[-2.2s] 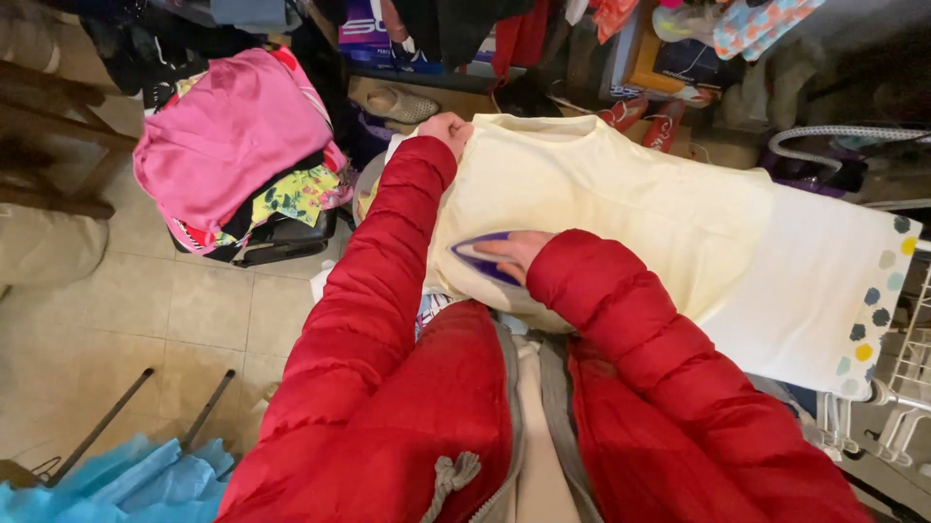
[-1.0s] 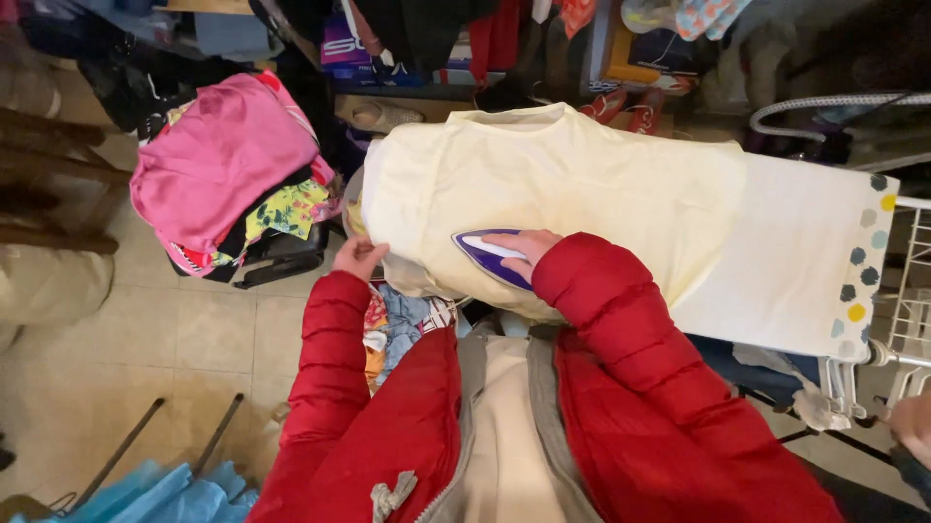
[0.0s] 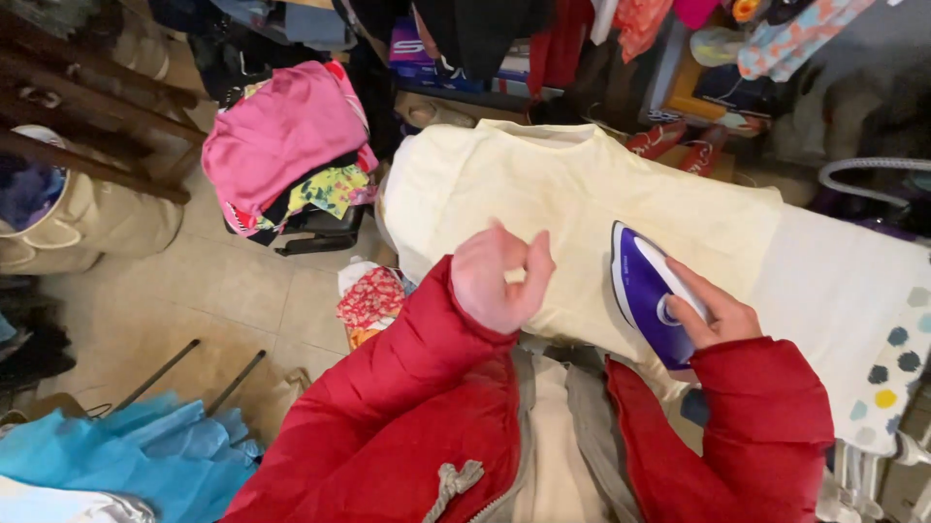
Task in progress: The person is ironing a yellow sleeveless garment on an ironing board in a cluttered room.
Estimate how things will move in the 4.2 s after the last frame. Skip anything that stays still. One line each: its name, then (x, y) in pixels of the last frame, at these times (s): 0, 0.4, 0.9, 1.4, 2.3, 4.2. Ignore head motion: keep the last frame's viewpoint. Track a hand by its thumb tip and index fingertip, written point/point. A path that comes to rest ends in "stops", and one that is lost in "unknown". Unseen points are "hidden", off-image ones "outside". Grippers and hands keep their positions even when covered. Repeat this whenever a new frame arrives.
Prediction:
purple and white iron: (655, 295) (710, 304) (749, 321) (870, 362) outside hidden
left hand: (547, 242)/(526, 277) (569, 243)/(507, 205) (542, 268)/(536, 222) (440, 270)/(429, 247) (427, 256)/(413, 243) (416, 242)/(403, 228)
right hand: (674, 299)/(672, 262) (733, 314)/(733, 276) (773, 333)/(771, 297) (892, 370)/(919, 347) outside outside

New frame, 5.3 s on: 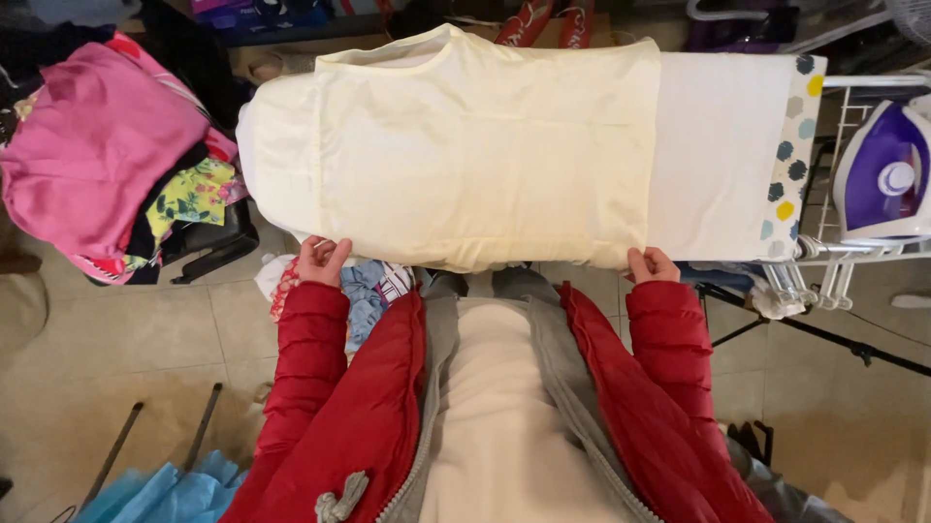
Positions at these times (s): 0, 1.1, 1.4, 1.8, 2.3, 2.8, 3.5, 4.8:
left hand: (349, 241)/(326, 237) (324, 244)/(317, 248) (323, 240)/(315, 238) (301, 184)/(295, 191) (306, 157)/(293, 168) (304, 125)/(291, 135) (288, 86)/(267, 99) (292, 158)/(285, 175)
right hand: (632, 250)/(632, 253) (637, 246)/(641, 247) (639, 239)/(641, 242) (636, 234)/(642, 237) (640, 232)/(640, 234) (655, 217)/(664, 213) (656, 177)/(658, 201) (656, 169)/(669, 169)

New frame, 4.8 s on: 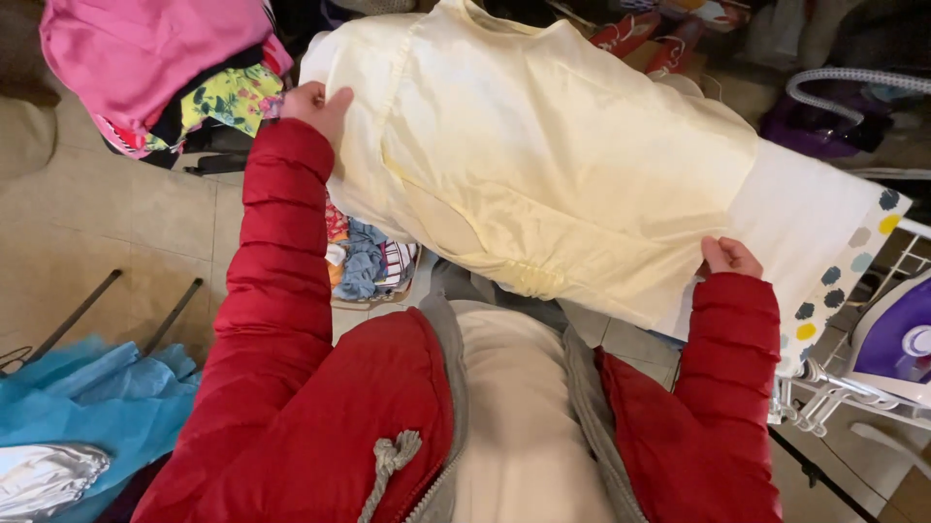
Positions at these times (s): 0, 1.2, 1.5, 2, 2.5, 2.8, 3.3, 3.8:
left hand: (351, 97)/(338, 112) (352, 125)/(339, 133) (354, 124)/(338, 130) (354, 125)/(325, 116) (353, 133)/(330, 132) (353, 134)/(334, 137) stops
right hand: (707, 239)/(720, 244) (692, 245)/(709, 245) (694, 249)/(711, 250) (692, 245)/(701, 240) (689, 258)/(695, 260) stops

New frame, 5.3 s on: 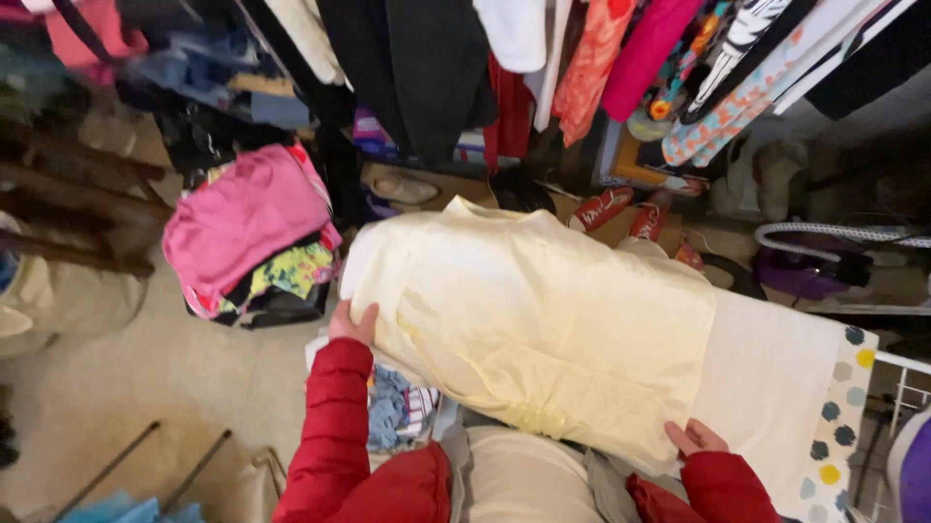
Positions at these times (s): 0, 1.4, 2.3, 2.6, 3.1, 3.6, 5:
pale yellow sleeveless garment: (531, 323) (525, 318) (535, 310) (539, 301) (530, 317) (529, 323) (512, 318)
left hand: (375, 306)/(355, 301) (371, 289)/(354, 293) (376, 215)/(371, 227) (390, 191)/(384, 203) (391, 285)/(377, 289) (382, 339)/(369, 340) unknown
right hand: (670, 424)/(691, 423) (662, 427)/(670, 432) (722, 314)/(724, 317) (728, 289)/(730, 291) (682, 401)/(687, 408) (651, 451)/(656, 457) (630, 458)/(627, 456)

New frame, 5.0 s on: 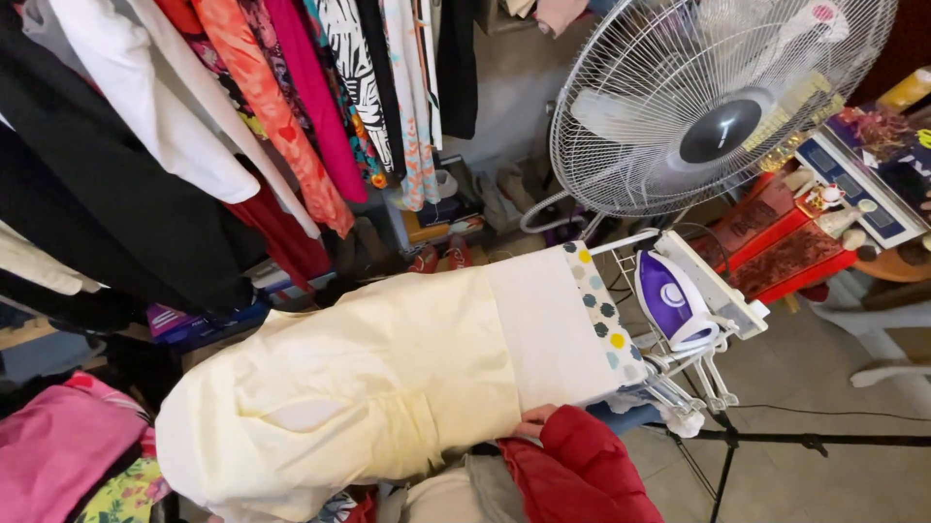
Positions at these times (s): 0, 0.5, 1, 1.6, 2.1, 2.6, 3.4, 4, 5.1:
pale yellow sleeveless garment: (361, 385) (358, 372) (364, 371) (371, 377) (368, 373) (365, 372) (368, 373) (363, 376) (381, 375)
right hand: (517, 431)/(519, 433) (499, 391)/(505, 398) (505, 383)/(509, 393) (509, 426)/(514, 424) (526, 431)/(529, 430) (482, 461)/(496, 462) (474, 484)/(480, 472) (484, 432)/(469, 427) (434, 461)/(441, 450)

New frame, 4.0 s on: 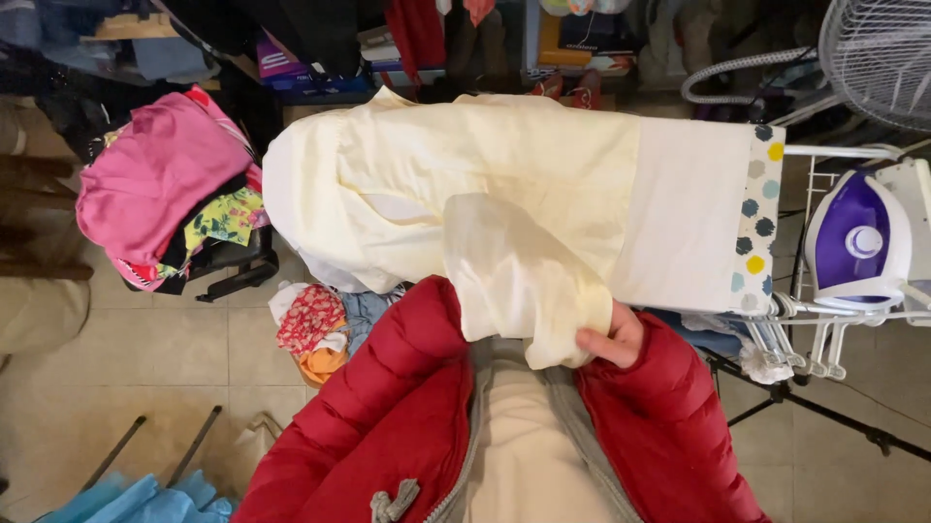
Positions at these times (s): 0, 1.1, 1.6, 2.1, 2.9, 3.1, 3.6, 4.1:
left hand: (420, 261)/(440, 260) (408, 317)/(427, 315) (387, 265)/(374, 267) (372, 264)/(362, 271) (387, 273)/(363, 263) (386, 270)/(379, 269) (378, 288)/(370, 294) (386, 288)/(380, 294)
right hand: (580, 312)/(563, 299) (498, 305)/(506, 298) (531, 277)/(532, 279) (593, 299)/(606, 300) (601, 305)/(614, 303) (601, 304)/(614, 304) (595, 313)/(602, 312) (587, 321)/(593, 323)

